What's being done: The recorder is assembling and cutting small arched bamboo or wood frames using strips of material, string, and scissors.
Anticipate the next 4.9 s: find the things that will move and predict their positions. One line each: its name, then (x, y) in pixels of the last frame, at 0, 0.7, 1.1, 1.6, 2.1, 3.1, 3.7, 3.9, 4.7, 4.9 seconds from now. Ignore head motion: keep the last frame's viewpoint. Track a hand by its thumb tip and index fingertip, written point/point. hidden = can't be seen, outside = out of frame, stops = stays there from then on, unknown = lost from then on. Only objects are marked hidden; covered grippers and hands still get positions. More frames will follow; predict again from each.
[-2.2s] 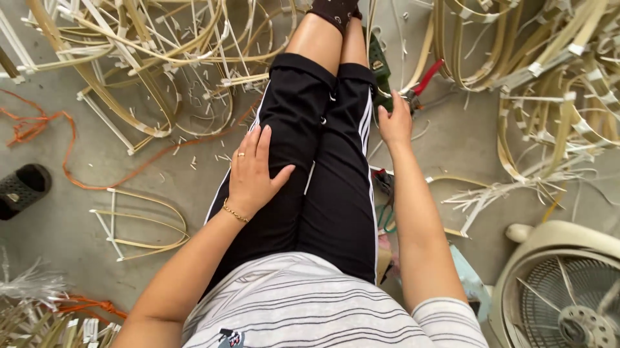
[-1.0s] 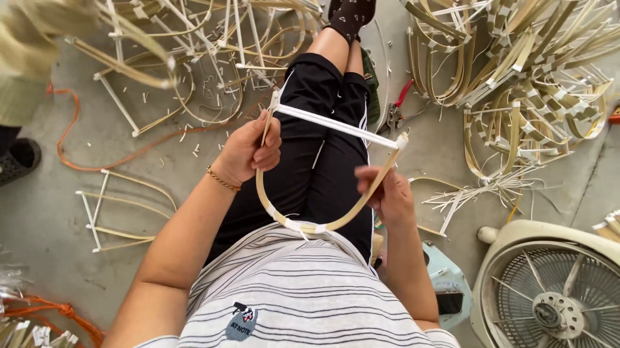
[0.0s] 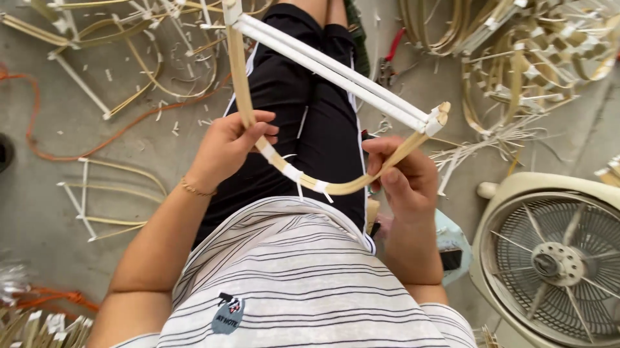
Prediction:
arched bamboo frame with white crossbar: (325, 121) (287, 64) (296, 58) (301, 69) (322, 86) (376, 136) (389, 153) (382, 141) (376, 148) (373, 143)
green-handled scissors: (372, 164) (372, 164) (371, 164) (367, 159) (333, 150) hidden (306, 181) (307, 185) hidden hidden
left hand: (264, 125)/(272, 117) (277, 100)/(286, 103) (271, 99)/(275, 98) (254, 93)/(263, 102) (259, 104)/(268, 113) (304, 141)/(302, 146) (303, 141)/(302, 150) (300, 138)/(298, 146) (303, 119)/(292, 128) (293, 111)/(288, 120)
right hand: (397, 172)/(373, 145) (371, 156)/(379, 155) (367, 170)/(378, 163) (359, 164)/(356, 148) (321, 154)/(327, 134) (292, 192)/(269, 185) (322, 148)/(324, 157) (319, 145)/(323, 153) (282, 195)/(279, 185) (286, 183)/(287, 178)

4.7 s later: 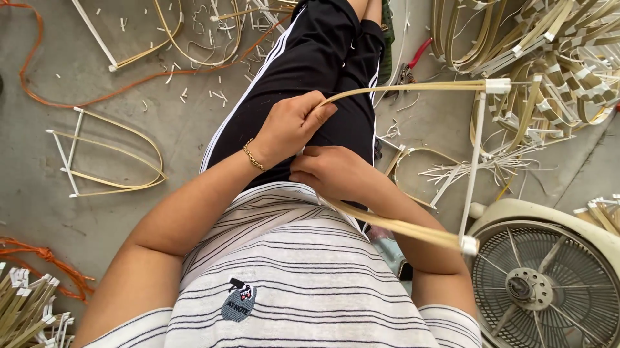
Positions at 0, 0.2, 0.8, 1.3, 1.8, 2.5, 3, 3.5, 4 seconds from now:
arched bamboo frame with white crossbar: (402, 155) (400, 149) (407, 158) (409, 163) (412, 167) (334, 107) (267, 143) (229, 157) (244, 156)
green-handled scissors: hidden hidden hidden (323, 142) (325, 149) (325, 161) (343, 165) (336, 185) (328, 181)
left hand: (335, 110)/(320, 117) (329, 100)/(318, 108) (340, 93)/(326, 90) (337, 108)/(328, 104) (337, 112)/(328, 109) (269, 46)/(289, 46) (283, 69)/(295, 61) (273, 59)/(289, 55) (281, 64)/(295, 62)
right hand: (296, 183)/(294, 172) (302, 172)/(304, 167) (298, 180)/(314, 172) (301, 171)/(314, 169) (309, 168)/(324, 174) (324, 176)/(325, 149) (343, 174)/(341, 152) (330, 203)/(332, 168) (320, 190)/(323, 164)

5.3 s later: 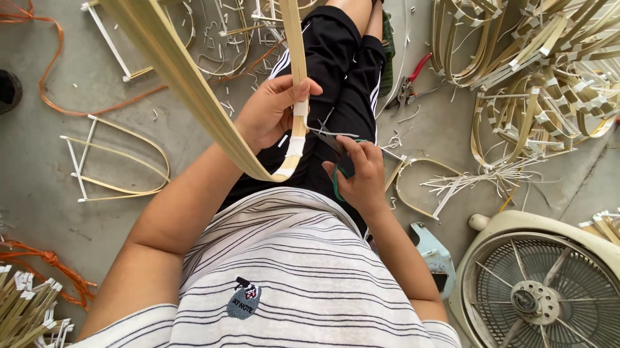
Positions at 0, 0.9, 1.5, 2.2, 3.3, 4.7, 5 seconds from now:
arched bamboo frame with white crossbar: (232, 68) (325, 51) (327, 135) (274, 45) hidden hidden hidden
green-handled scissors: (341, 155) (324, 153) (338, 145) stops
arched bamboo frame with white crossbar: (426, 188) (426, 188) (426, 188) (426, 188) (443, 192) (390, 91) (365, 89)
left hand: (305, 83)/(317, 94) (276, 91)/(277, 70) (277, 95)/(275, 79) (223, 21)/(225, 30) (339, 93)/(338, 58) (308, 69)/(317, 74) (302, 87)/(298, 81)
right hand: (326, 165)/(339, 140) (323, 174)/(331, 138) (368, 162)/(363, 143) (374, 165)/(379, 134) (397, 179)/(401, 178) (416, 125)/(407, 108) (383, 139)/(381, 121)

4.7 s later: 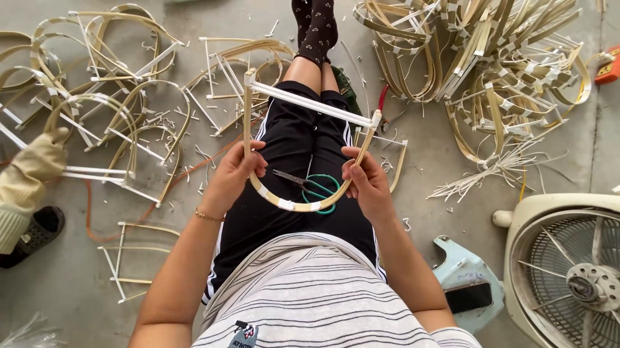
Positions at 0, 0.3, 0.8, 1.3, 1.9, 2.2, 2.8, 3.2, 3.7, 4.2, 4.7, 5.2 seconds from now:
green-handled scissors: (312, 187) (312, 187) (312, 187) (314, 190) (292, 184) stops
arched bamboo frame with white crossbar: (308, 155) (291, 158) (319, 165) (266, 156) (335, 170) (342, 165) (333, 188) (366, 203) (364, 188) (330, 213) (368, 196) (378, 193)
left hand: (249, 152)/(261, 151) (254, 164)/(252, 159) (254, 178)/(247, 166) (230, 160)/(238, 156) (271, 161)/(268, 164) (275, 164)/(272, 166) (259, 157)/(258, 158) (284, 169)/(278, 174) (281, 168)/(281, 173) (287, 168)/(285, 170) (287, 160)/(283, 163) (277, 160)/(278, 160)
right hand: (355, 166)/(345, 153) (329, 188)/(325, 172) (367, 172)/(359, 148) (321, 203)/(320, 181) (285, 219)/(299, 206) (275, 213)/(289, 212) (293, 212)/(282, 215) (287, 220)/(298, 204) (303, 198)/(314, 209) (300, 174)/(301, 185) (289, 221)/(304, 210) (311, 188)/(325, 197)

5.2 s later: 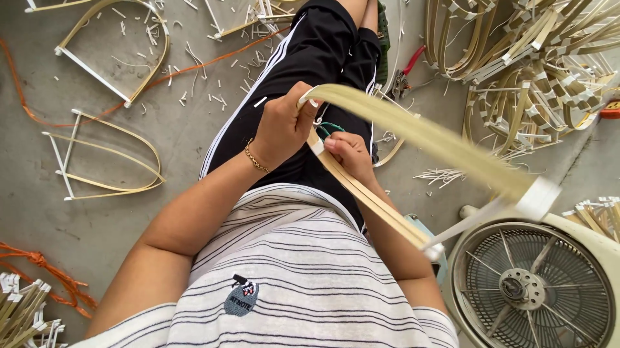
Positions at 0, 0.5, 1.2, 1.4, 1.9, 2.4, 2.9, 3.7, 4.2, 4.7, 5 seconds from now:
green-handled scissors: (327, 132) (324, 150) (320, 173) (322, 173) (328, 150) (340, 142) (335, 142) (320, 128) stops
arched bamboo frame with white crossbar: (412, 169) (302, 121) (226, 138) (224, 137) (222, 105) (313, 91) (313, 71) (319, 122) hidden hidden hidden
arched bamboo frame with white crossbar: (398, 133) (398, 133) (398, 133) (398, 133) (398, 133) (398, 133) (398, 133) (398, 133) (398, 133) (400, 124) (423, 106)
left hand: (319, 99)/(315, 99) (280, 74)/(287, 74) (280, 71)/(289, 86) (281, 69)/(289, 86) (296, 79)/(306, 99) (312, 136)/(315, 114) (302, 120)/(303, 111) (267, 102)/(266, 90) (234, 89)/(222, 72) (266, 114)/(256, 95) (275, 112)/(265, 93)
right hand: (329, 141)/(340, 156) (321, 149)/(329, 129) (303, 185)/(312, 153) (307, 180)/(319, 153) (311, 151)/(326, 131) (328, 141)/(339, 120) (324, 148)/(337, 117) (355, 154)/(349, 137) (357, 150)/(360, 144) (359, 144)/(361, 137) (455, 137)/(464, 124)

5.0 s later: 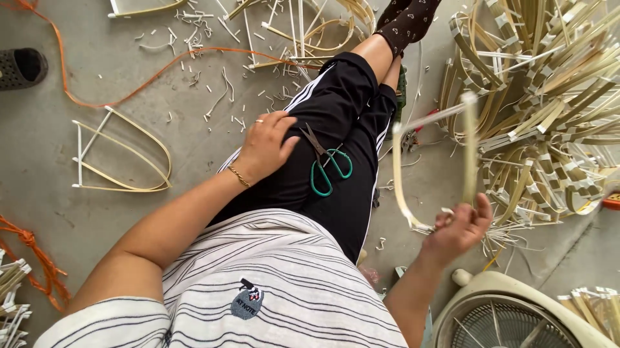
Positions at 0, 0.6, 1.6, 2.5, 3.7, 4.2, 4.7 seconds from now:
arched bamboo frame with white crossbar: (435, 169) (355, 158) (382, 164) (442, 232) (457, 205) (404, 190) (423, 175)
left hand: (297, 139)/(293, 120) (330, 138)/(340, 135) (325, 150)/(327, 159) (334, 171)/(336, 169) (324, 174)/(323, 166) (315, 167)/(305, 171) (327, 137)/(319, 142)
right hand: (461, 203)/(471, 194) (360, 249)/(342, 240) (365, 200)/(342, 196) (299, 209)/(292, 202) (294, 218)/(294, 212) (294, 205)/(296, 203) (325, 186)/(320, 174)

